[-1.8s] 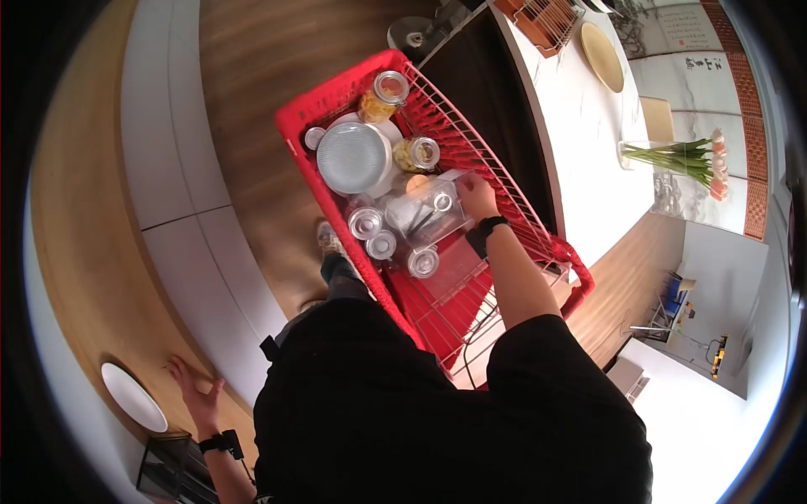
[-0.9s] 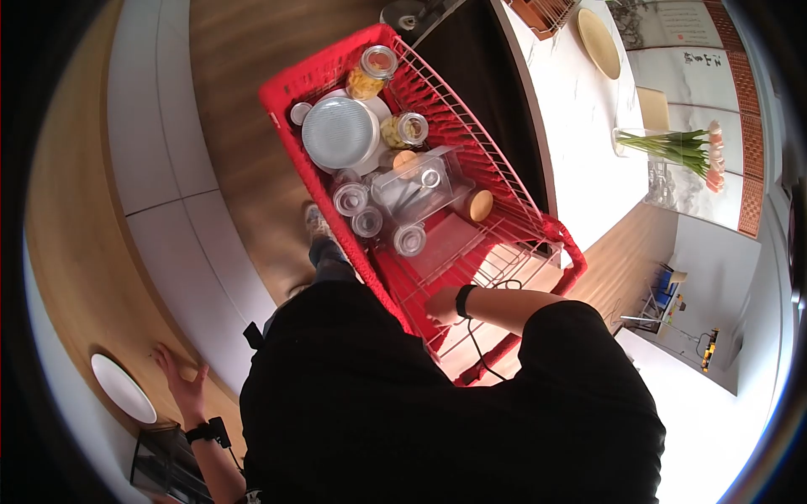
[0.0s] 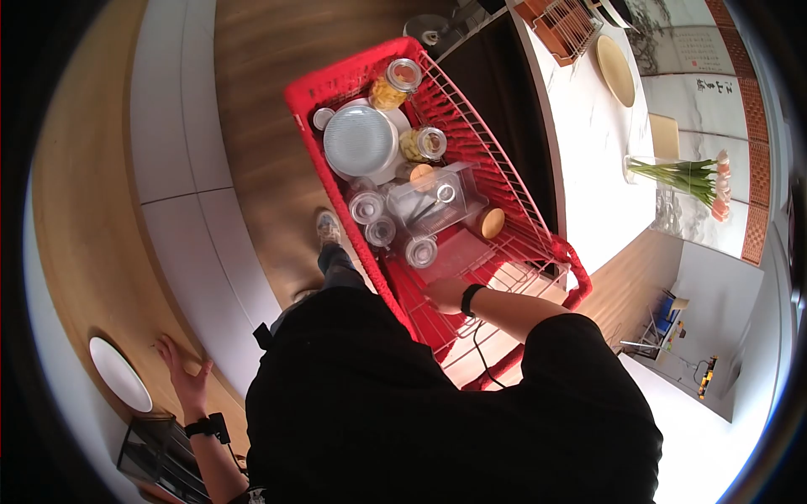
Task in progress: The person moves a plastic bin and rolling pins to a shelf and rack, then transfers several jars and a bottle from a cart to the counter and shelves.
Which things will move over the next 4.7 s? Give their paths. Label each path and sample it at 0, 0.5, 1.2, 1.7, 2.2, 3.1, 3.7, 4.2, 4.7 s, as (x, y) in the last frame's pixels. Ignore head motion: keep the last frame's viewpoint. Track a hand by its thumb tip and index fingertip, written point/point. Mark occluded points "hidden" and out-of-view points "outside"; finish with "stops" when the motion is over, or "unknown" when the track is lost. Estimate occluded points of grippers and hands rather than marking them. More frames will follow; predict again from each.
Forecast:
clear ribbed plastic bin: (432, 200) (433, 198) (438, 207) (290, 309) (170, 442) (184, 460) (196, 442) (198, 449) (209, 457)
small black-handled ladle: (430, 207) (430, 207) (434, 215) (319, 298) (198, 422) (181, 446) (190, 431) (168, 412) (182, 418)
left hand: (211, 362)/(165, 335) (210, 363)/(164, 336) (203, 359)/(162, 337) (223, 413)/(184, 365) (214, 462)/(172, 423) (211, 461)/(187, 439) (200, 453)/(194, 441) (216, 469)/(209, 460) (217, 470)/(211, 462)
right hand: (432, 305)/(428, 298) (438, 216)/(432, 221) (452, 227)/(450, 235) (362, 322)/(368, 318) (191, 450)/(189, 436) (199, 482)/(195, 473) (203, 463)/(205, 459) (181, 445)/(178, 436) (194, 439)/(192, 435)

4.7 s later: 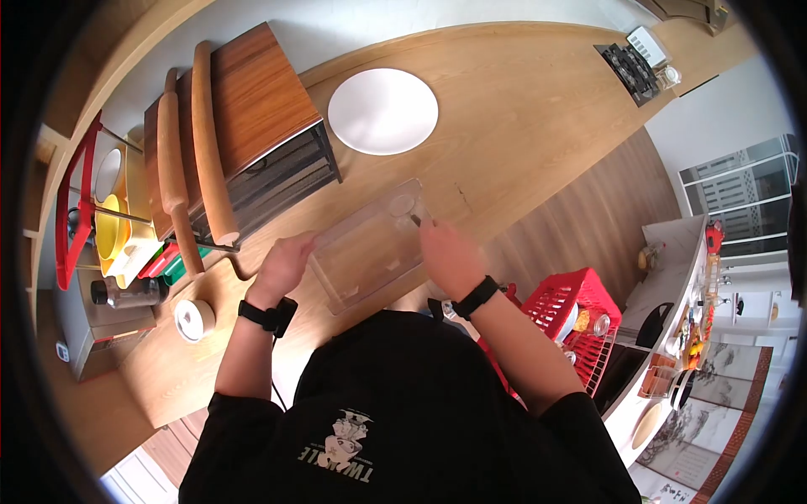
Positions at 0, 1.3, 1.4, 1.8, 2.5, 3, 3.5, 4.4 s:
clear ribbed plastic bin: (371, 248) (369, 251) (375, 248) (390, 228) hidden outside outside outside
small black-handled ladle: (415, 218) (411, 237) (414, 238) (493, 220) hidden hidden hidden hidden
left hand: (312, 243)/(319, 235) (341, 327)/(333, 308) (342, 325)/(342, 307) (320, 372)/(320, 363) unknown
right hand: (428, 241)/(430, 239) (446, 258)/(439, 242) (451, 256)/(446, 248) (541, 257)/(548, 243) unknown

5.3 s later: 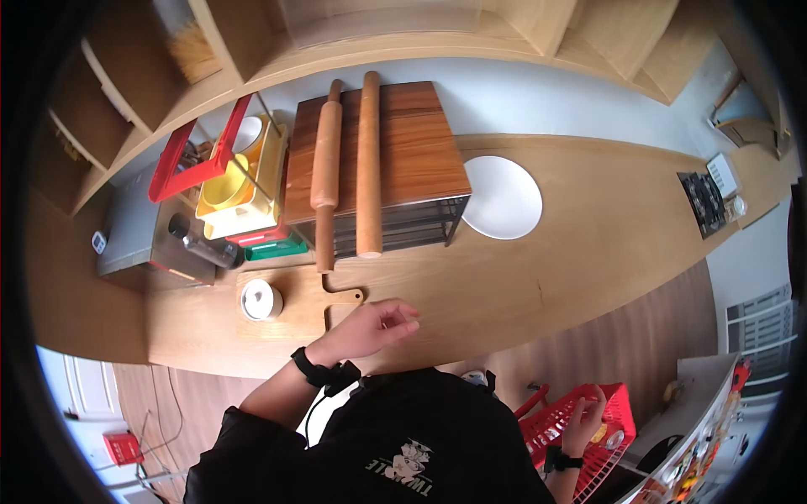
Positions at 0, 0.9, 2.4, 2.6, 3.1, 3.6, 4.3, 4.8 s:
wooden rolling pin with handles: (325, 161) (326, 163) (410, 324) (411, 324) (386, 307) (399, 279) (345, 211) (332, 154)
long straight wooden rolling pin: (368, 164) (365, 164) (551, 295) (518, 292) (531, 310) (540, 323) (455, 193) (409, 154)
left hand: (416, 330)/(417, 320) (316, 221)/(340, 238) (364, 363)/(362, 358) (362, 359)/(355, 362) (341, 340)/(325, 339) (349, 312)/(339, 299) (323, 303)/(345, 318) (340, 200)/(342, 227)
right hand: (583, 401)/(597, 387) (353, 218)/(350, 236) (534, 374)/(535, 374) (515, 366)/(517, 367) (535, 376)/(537, 377) (536, 392)/(538, 391) (482, 276)/(475, 286) (392, 211)/(405, 215)

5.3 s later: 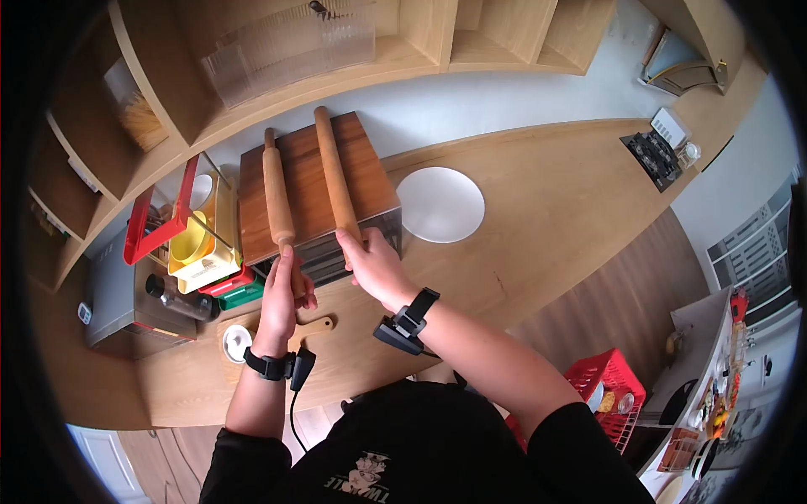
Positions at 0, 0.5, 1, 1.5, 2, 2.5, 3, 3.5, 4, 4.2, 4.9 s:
clip-top glass jar of red dates: hidden hidden hidden hidden (542, 462) (542, 462) (547, 458) (552, 453) (598, 458) (648, 430) (702, 275)
left hand: (283, 247)/(302, 263) (277, 260)/(297, 269) (274, 257)/(299, 268) (390, 376)/(387, 368) (455, 356)/(467, 333) (505, 333)/(524, 310) (508, 329)/(537, 309) (509, 331)/(537, 310) (518, 328)/(536, 305) (592, 351)/(611, 326) (663, 312)/(679, 249)
right hand: (339, 232)/(351, 244) (350, 233)/(356, 246) (347, 235)/(355, 246) (369, 246)/(391, 241) (574, 356)/(584, 346) (610, 462)/(610, 462) (541, 452)/(553, 468) (538, 451)/(554, 460) (580, 462)/(599, 462) (629, 449)/(650, 434) (676, 310)/(722, 252)

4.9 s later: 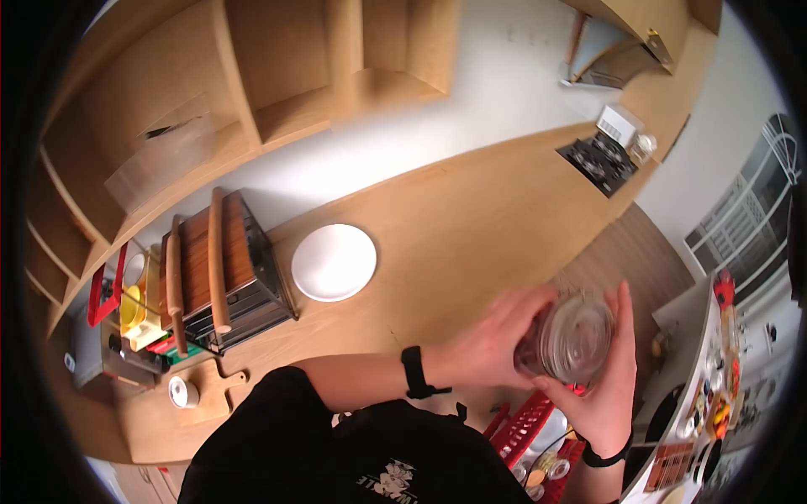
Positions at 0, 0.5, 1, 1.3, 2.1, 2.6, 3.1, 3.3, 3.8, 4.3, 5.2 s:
clip-top glass jar of red dates: (566, 340) (323, 75) (296, 69) (296, 68) hidden hidden hidden hidden hidden hidden hidden
tall wooden-lidded jar containing a bottle: outside outside outside outside outside outside outside outside outside outside (623, 486)
left hand: (541, 375)/(553, 294) (355, 94)/(290, 65) (325, 71)/(273, 68) (324, 87)/(272, 80) (301, 74)/(255, 57) (420, 364)/(447, 340) (404, 382)/(439, 352) stops
right hand: (544, 379)/(625, 290) (551, 369)/(587, 328) (536, 417)/(556, 390) (537, 428)/(557, 403) (508, 475)/(512, 464) (593, 486)/(600, 480) (622, 478)/(621, 482) (549, 501)/outside outside (542, 503)/outside (612, 499)/(650, 493)

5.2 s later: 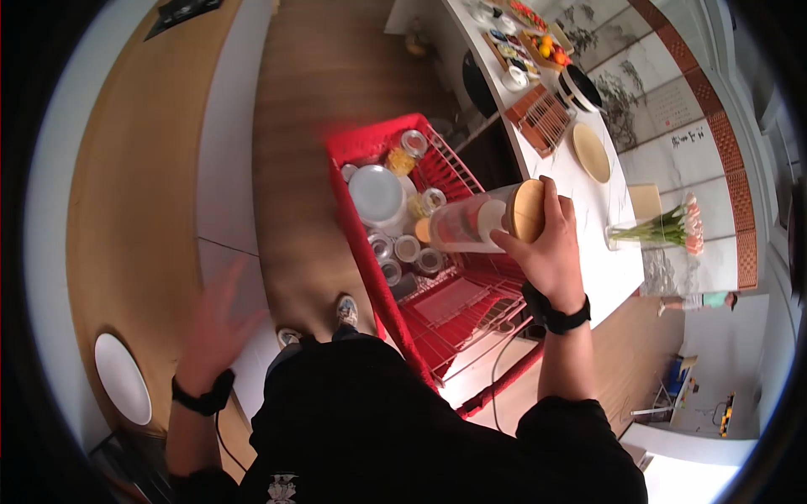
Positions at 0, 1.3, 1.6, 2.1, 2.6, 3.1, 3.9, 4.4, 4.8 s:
right hand: (499, 238)/(548, 182) (321, 266)/(321, 234) (360, 278)/(357, 255) (346, 307)/(340, 290) (346, 308)/(339, 286) (442, 280)/(443, 257) (379, 267)/(391, 259) (376, 262)/(388, 259) (382, 228)/(389, 215)

